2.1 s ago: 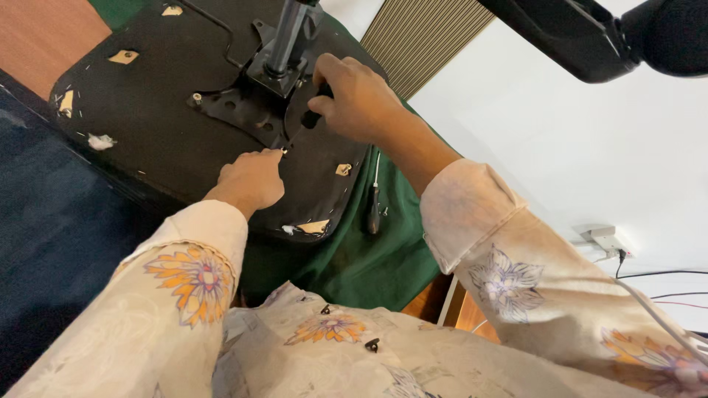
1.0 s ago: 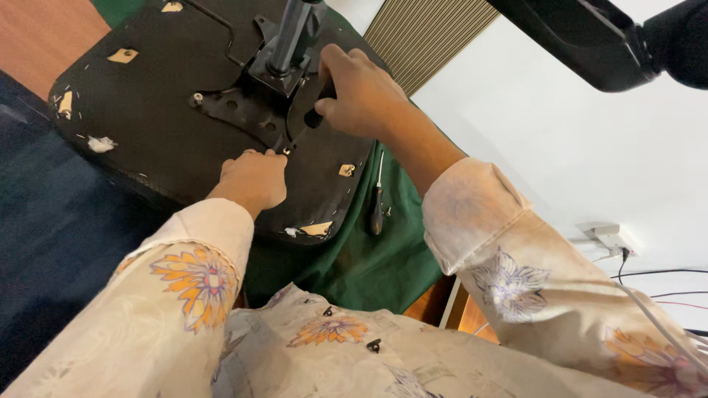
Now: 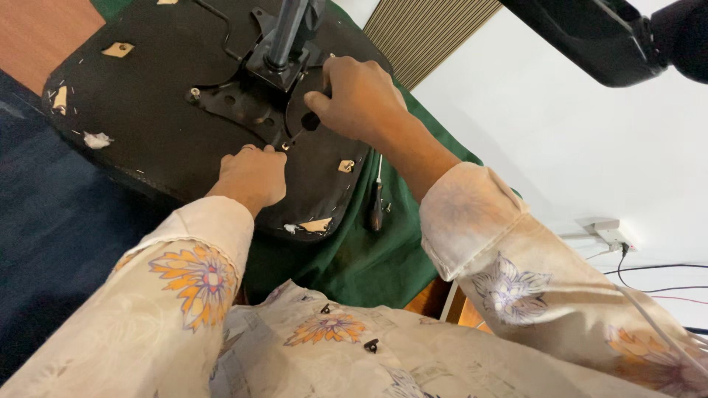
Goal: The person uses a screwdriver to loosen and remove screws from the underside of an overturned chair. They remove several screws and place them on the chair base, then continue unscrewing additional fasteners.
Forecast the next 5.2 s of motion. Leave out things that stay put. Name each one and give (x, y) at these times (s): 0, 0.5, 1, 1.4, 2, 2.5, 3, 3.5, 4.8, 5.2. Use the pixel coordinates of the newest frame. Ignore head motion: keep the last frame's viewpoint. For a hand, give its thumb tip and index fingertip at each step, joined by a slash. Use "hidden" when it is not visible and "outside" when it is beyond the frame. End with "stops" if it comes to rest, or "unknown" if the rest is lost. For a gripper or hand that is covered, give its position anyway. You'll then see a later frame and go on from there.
black office chair: (236, 99) (236, 99) (236, 99) (236, 99) (236, 99) (236, 99) (236, 99) (236, 99) (278, 130) (274, 126)
large black-handled screwdriver: (311, 121) (309, 122) (308, 121) (314, 120) (318, 110) (309, 95) (316, 117) (332, 125) (345, 283) (345, 277)
silver screw: (285, 146) (285, 147) (284, 146) (283, 146) hidden hidden hidden (321, 153) stops
left hand: (272, 172)/(275, 167) (269, 172)/(275, 163) (270, 176)/(275, 168) (270, 177)/(274, 166) (319, 125)/(308, 107) (308, 107)/(307, 106) (312, 135)/(306, 116) (248, 185)/(249, 166) (185, 176)/(165, 193) (191, 174)/(186, 189)
right hand: (311, 101)/(334, 94) (317, 112)/(329, 96) (311, 106)/(328, 92) (314, 95)/(339, 89) (321, 117)/(322, 91) (311, 107)/(315, 84) (321, 102)/(342, 83) (335, 114)/(351, 90) (354, 232)/(339, 248) (357, 223)/(351, 234)

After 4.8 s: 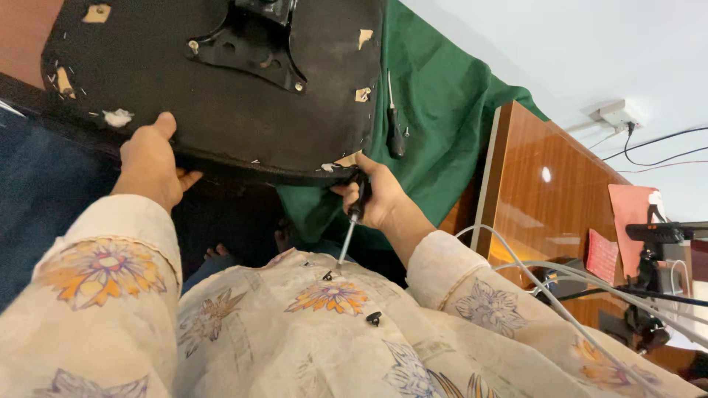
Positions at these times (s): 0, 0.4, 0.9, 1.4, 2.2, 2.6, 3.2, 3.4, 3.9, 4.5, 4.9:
black office chair: (246, 46) (239, 42) (246, 32) (220, 28) (206, 28) (192, 36) (199, 29) (203, 31) (193, 28) (181, 32) (185, 34)
large black-handled screwdriver: (356, 210) (354, 205) (366, 186) (349, 183) (255, 154) (197, 160) (217, 162) (217, 162) (257, 130) (272, 129) (274, 132)
small dark-handled screwdriver: (394, 119) (394, 119) (394, 119) (394, 119) (394, 119) (394, 119) (394, 119) (394, 119) (365, 68) (348, 86) (348, 86)
bunch of silver screws: (407, 130) (407, 130) (407, 130) (407, 130) (407, 130) (407, 130) hidden hidden hidden hidden (379, 104)
left hand: (166, 115)/(156, 135) (171, 112)/(175, 128) (195, 115)/(202, 126) (157, 125)/(113, 143) (276, 154)/(263, 163) (218, 148)/(220, 157) (239, 152)/(238, 160) (237, 153)/(237, 160) (273, 130)/(264, 142) (287, 134)/(273, 148) (289, 135)/(275, 149)
right hand: (361, 157)/(347, 175) (362, 147)/(357, 160) (378, 130)/(375, 140) (354, 133)/(350, 142) (344, 119)/(339, 134) (336, 131)/(327, 135) (358, 103)/(362, 101) (358, 105)/(360, 92) (352, 119)/(352, 103) (402, 101)/(397, 95) (379, 125)/(388, 108)

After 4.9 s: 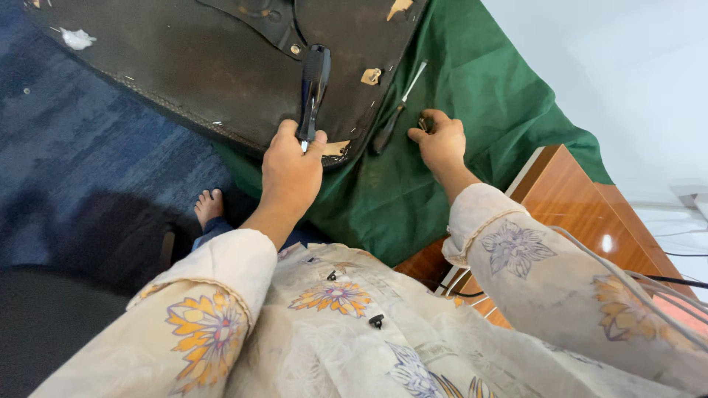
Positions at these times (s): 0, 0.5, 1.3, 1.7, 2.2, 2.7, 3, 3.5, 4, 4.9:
black office chair: (241, 11) (244, 11) (253, 8) (260, 16) (265, 14) (282, 22) (277, 25) (277, 15) (304, 21) (306, 12)
large black-handled screwdriver: (308, 125) (309, 129) (303, 134) (295, 141) (283, 138) (279, 140) (276, 137) (275, 140) (281, 131) (383, 156)
bunch of silver screws: (425, 124) (417, 142) (412, 174) (411, 179) (390, 155) (351, 109) (399, 137) stops
left hand: (322, 133)/(304, 143) (325, 136)/(305, 140) (321, 146)/(303, 150) (312, 154)/(294, 154) (301, 150)/(285, 149) (297, 151)/(284, 154) (293, 147)/(280, 150) (293, 150)/(278, 155) (302, 141)/(282, 134) (237, 114)/(213, 104)
right hand: (413, 134)/(426, 117) (412, 153)/(419, 146) (418, 174)/(421, 166) (415, 178)/(423, 180) (391, 129)/(402, 129) (351, 107)/(353, 87) (417, 155)/(419, 146) (421, 127)/(424, 120) (383, 101)/(384, 97) (406, 129)/(396, 134)

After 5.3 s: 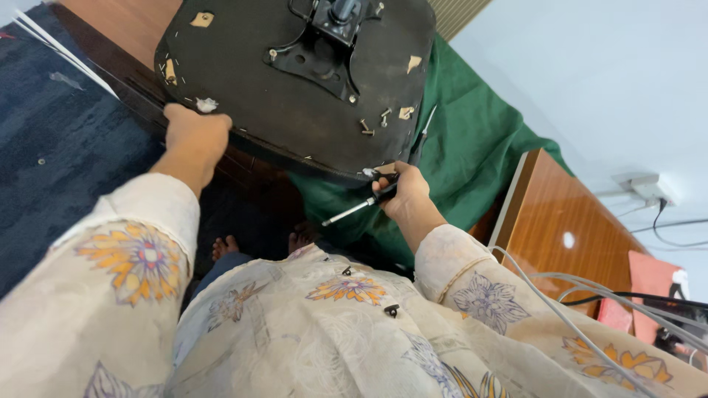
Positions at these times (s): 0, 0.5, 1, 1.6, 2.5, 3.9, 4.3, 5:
black office chair: (313, 57) (310, 60) (315, 64) (301, 65) (317, 53) (331, 70) (325, 64) (312, 46)
large black-handled screwdriver: (384, 193) (387, 207) (402, 190) (412, 197) (428, 192) (415, 185) (420, 176) (412, 132)
small dark-handled screwdriver: (423, 137) (423, 137) hidden hidden (450, 151) (427, 135) (412, 123) (401, 113)
left hand: (227, 121)/(177, 110) (188, 97)/(149, 109) (211, 121)/(201, 118) (187, 121)/(179, 118) (209, 130)/(203, 132) (272, 162)/(261, 166) (282, 171)/(273, 176) (311, 139)/(301, 112)
right hand: (399, 162)/(391, 166) (395, 163)/(389, 172) (415, 153)/(413, 157) (419, 156)/(418, 165) (424, 157)/(426, 168) (418, 140)/(418, 149) (401, 139)/(408, 150) (407, 79)/(406, 102)

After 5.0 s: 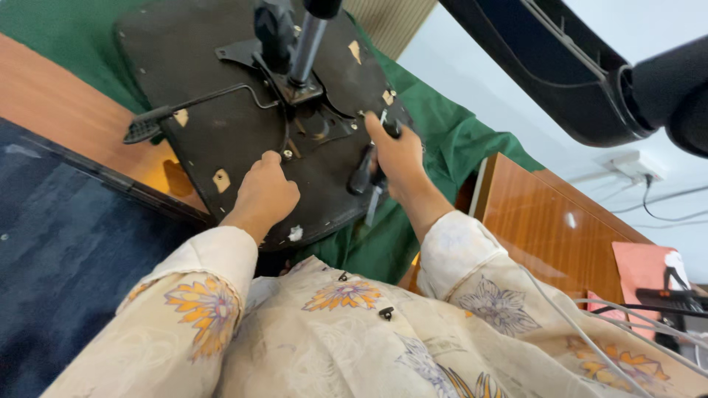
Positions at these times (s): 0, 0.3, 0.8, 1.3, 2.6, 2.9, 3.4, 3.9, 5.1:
large black-handled screwdriver: (382, 166) (333, 122) (317, 120) (308, 114) (292, 105) (301, 114) (303, 116) (301, 115) (298, 119)
small dark-handled screwdriver: (368, 155) (332, 159) stops
left hand: (287, 184)/(274, 160) (277, 181)/(271, 143) (276, 185)/(274, 147) (276, 184)/(277, 145) (295, 174)/(292, 139) (291, 176)/(289, 138) (293, 175)/(289, 137) (291, 176)/(286, 134) (289, 180)/(282, 135)
right hand: (369, 119)/(372, 138) (335, 83)/(340, 96) (317, 84)/(325, 95) (293, 93)/(325, 60) (288, 109)/(292, 92) (309, 111)/(303, 83) (305, 109)/(310, 77) (300, 116)/(306, 88) (298, 104)/(306, 87)

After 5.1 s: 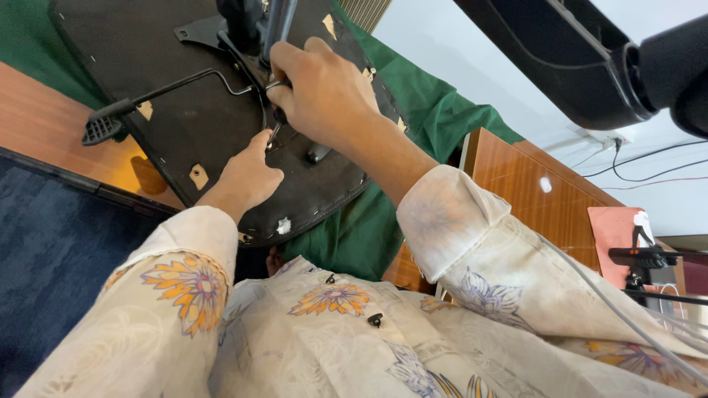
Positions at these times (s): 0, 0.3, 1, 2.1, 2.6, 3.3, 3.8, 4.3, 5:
silver screw: (269, 145) (268, 143) (269, 145) (268, 146) (266, 143) (263, 141) (251, 137) stops
left hand: (274, 176)/(263, 130) (275, 175)/(261, 129) (273, 177)/(263, 130) (271, 177)/(263, 133) (273, 177)/(261, 128) (270, 174)/(255, 125) (266, 169)/(243, 119) stops
right hand: (278, 95)/(285, 77) (282, 98)/(281, 75) (297, 99)/(288, 72) (283, 100)/(289, 79) (283, 103)/(284, 79) (295, 104)/(282, 76) (269, 97)/(262, 69) (273, 93)/(270, 69) (281, 98)/(269, 72)

